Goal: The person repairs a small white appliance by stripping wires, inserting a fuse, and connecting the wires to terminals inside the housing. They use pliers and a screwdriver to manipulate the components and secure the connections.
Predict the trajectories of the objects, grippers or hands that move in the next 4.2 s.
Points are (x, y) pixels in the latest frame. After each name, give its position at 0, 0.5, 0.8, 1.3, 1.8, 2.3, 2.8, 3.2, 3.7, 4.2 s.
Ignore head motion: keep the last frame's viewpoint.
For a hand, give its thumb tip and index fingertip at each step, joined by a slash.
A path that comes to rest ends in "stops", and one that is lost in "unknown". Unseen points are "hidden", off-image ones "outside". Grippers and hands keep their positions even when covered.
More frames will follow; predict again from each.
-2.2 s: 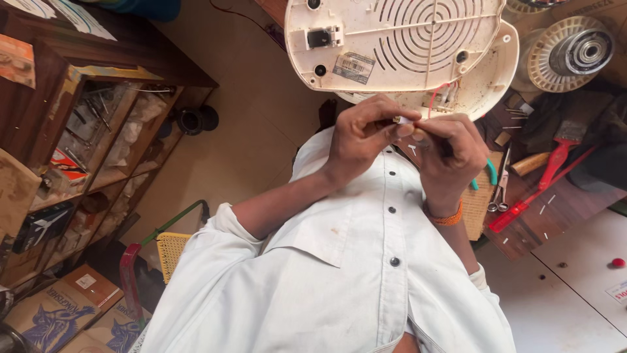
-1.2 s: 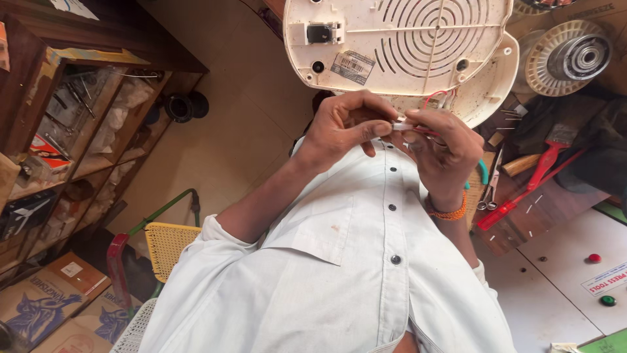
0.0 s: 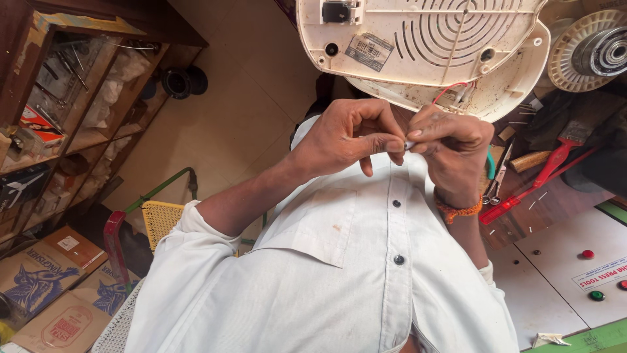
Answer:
small white insulating sleeve: (409, 145) (402, 153) (399, 160) (442, 143) (437, 134) (432, 126) (427, 117) (416, 122) hidden hidden
thin red wire: (441, 93) (454, 102) (457, 108) (441, 96) (464, 87) (446, 91) (444, 96) (440, 99) (440, 101) (445, 104)
left hand: (398, 141)/(394, 142) (393, 157)/(396, 153) (391, 162)/(394, 159) (422, 156)/(427, 133) (456, 140)/(471, 123) (428, 128)/(444, 112) (420, 110)/(421, 105) (412, 116)/(413, 102) (398, 116)/(403, 103) (389, 115)/(398, 105)
right hand: (410, 148)/(415, 135) (398, 149)/(411, 146) (404, 150)/(410, 145) (453, 145)/(447, 126) (461, 133)/(456, 114) (448, 129)/(434, 121) (445, 125)/(428, 119) (425, 125)/(422, 122) (421, 127)/(422, 119) (411, 123)/(430, 120)

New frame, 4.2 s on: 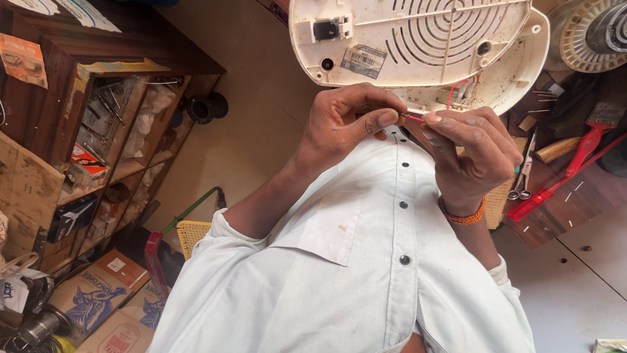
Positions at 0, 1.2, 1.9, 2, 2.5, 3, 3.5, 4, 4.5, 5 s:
small white insulating sleeve: hidden (450, 137) (418, 156) (417, 156) (406, 178) (410, 145) (420, 137) (425, 130) (420, 137) (496, 101)
thin red wire: (450, 99) (452, 102) (452, 106) (450, 106) (445, 111) (444, 105) (429, 104) (437, 102) (442, 104) (436, 110)
left hand: (393, 116)/(402, 106) (387, 127)/(389, 117) (410, 157)/(407, 150) (407, 159)/(403, 153) (394, 181)/(396, 172) (399, 150)/(399, 142) (403, 135)/(411, 129) (387, 120)/(395, 110) (394, 123)/(388, 115) (373, 105)/(374, 97)
right hand: (418, 122)/(436, 118) (445, 129)/(454, 125) (408, 163)/(426, 145) (406, 163)/(423, 145) (408, 183)/(411, 172) (404, 145)/(421, 141) (431, 134)/(418, 138) (426, 129)/(430, 130) (413, 139)/(428, 129) (504, 114)/(501, 80)

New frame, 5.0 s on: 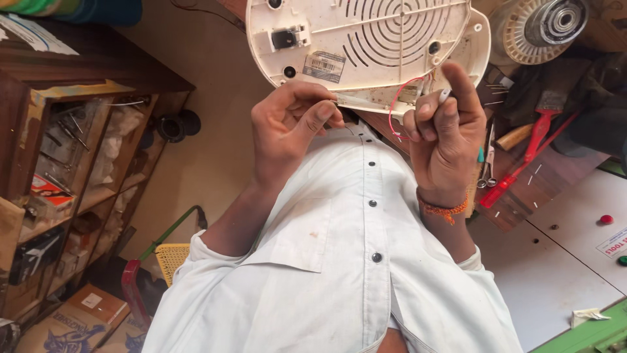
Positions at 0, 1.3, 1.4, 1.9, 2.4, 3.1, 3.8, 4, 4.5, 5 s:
teal-handled pliers: (481, 154) (481, 154) (481, 154) (481, 154) (481, 154) (481, 154) (485, 153) (472, 155) (445, 164) (449, 158)
small white insulating sleeve: (444, 95) (452, 147) (450, 147) (441, 138) hidden hidden hidden hidden hidden hidden
thin red wire: (391, 108) (417, 135) (417, 103) (415, 87) (413, 90) (418, 98) (392, 83) (388, 80) stops
left hand: (329, 107)/(330, 100) (446, 158)/(461, 135) (447, 152)/(457, 137) (440, 146)/(449, 136) (439, 147)/(452, 143) (409, 137)/(415, 142) (440, 126)/(447, 119) (457, 134)/(456, 131) (450, 148)/(442, 151) (454, 141)/(447, 140)
right hand: (452, 106)/(446, 76) (463, 158)/(466, 135) (462, 161)/(462, 138) (439, 142)/(441, 133) (433, 145)/(455, 118) (453, 155)/(464, 145) (472, 152)/(469, 133) (457, 152)/(452, 137) (423, 174)/(429, 161) (427, 159)/(433, 153)

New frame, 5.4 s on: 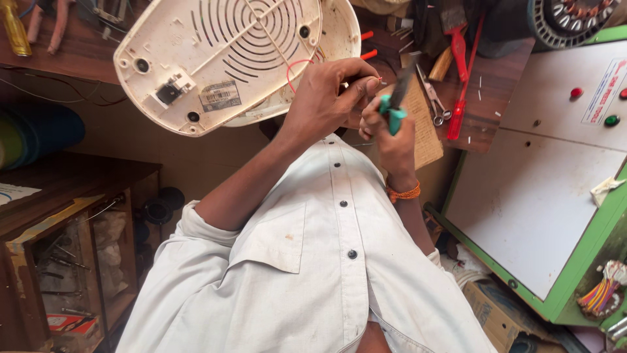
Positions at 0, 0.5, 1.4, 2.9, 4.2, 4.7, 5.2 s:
teal-handled pliers: (394, 104) (378, 101) (366, 96) (398, 99) (426, 75) (397, 91) (403, 91)
thin red wire: (289, 73) (291, 73) (290, 68) (307, 74) hidden (323, 70) (317, 82)
left hand: (374, 81)/(377, 79) (353, 93)/(358, 87) (365, 79)/(360, 74) (374, 98)/(376, 89) (374, 2)/(364, 21) (381, 52)/(379, 80) (386, 75)/(375, 105)
right hand: (372, 110)/(372, 110) (363, 115)/(361, 94) (355, 105)/(349, 106) (390, 116)/(411, 75) (397, 114)/(414, 70) (405, 77)/(414, 63) (403, 94)/(417, 87)

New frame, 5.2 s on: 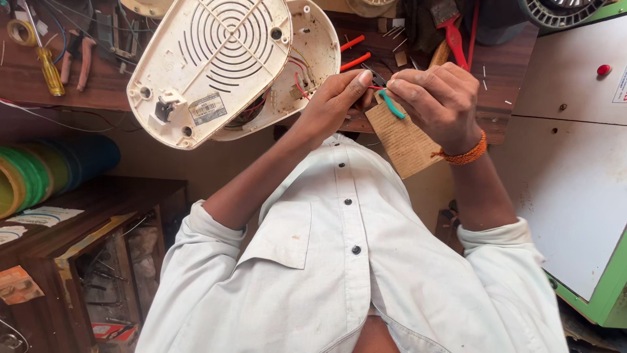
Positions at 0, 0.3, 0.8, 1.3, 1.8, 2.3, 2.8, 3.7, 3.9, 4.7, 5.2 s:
left hand: (366, 74)/(362, 104) (373, 83)/(368, 108) (388, 115)/(387, 111) (385, 110)/(377, 111) (376, 104)/(360, 125) (370, 103)/(356, 122) (374, 107)/(353, 122) (385, 110)/(382, 99) (383, 113)/(376, 107) (373, 113)/(375, 103) (379, 117)/(375, 113)
right hand: (383, 90)/(394, 82) (384, 94)/(390, 86) (416, 115)/(398, 128) (393, 105)/(400, 102) (380, 106)/(390, 102) (374, 112)/(387, 93) (405, 107)/(385, 117) (394, 106)/(397, 103) (392, 108)/(397, 109) (388, 115)/(388, 104) (391, 109)/(392, 111)

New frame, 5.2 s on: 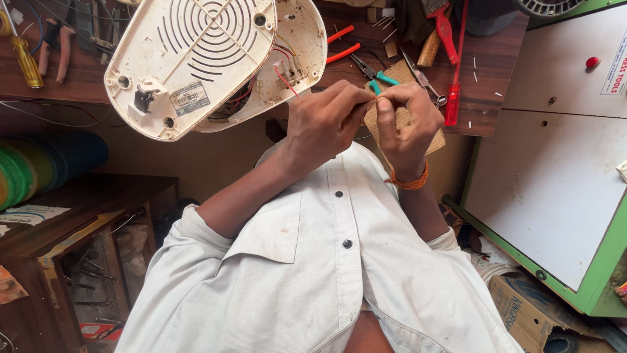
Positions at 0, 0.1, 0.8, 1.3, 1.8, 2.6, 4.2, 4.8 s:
left hand: (371, 104)/(367, 100) (371, 102)/(367, 97) (372, 99)/(372, 87) (377, 88)/(380, 71) (368, 96)/(370, 83) (367, 104)/(375, 91) (194, 297)/(189, 297) outside
right hand: (384, 95)/(385, 98) (386, 95)/(379, 103) (379, 95)/(387, 88) (392, 96)/(389, 78) (385, 98)/(385, 87) (377, 98)/(386, 92) (230, 176)/(234, 174) (57, 277)/(70, 276)

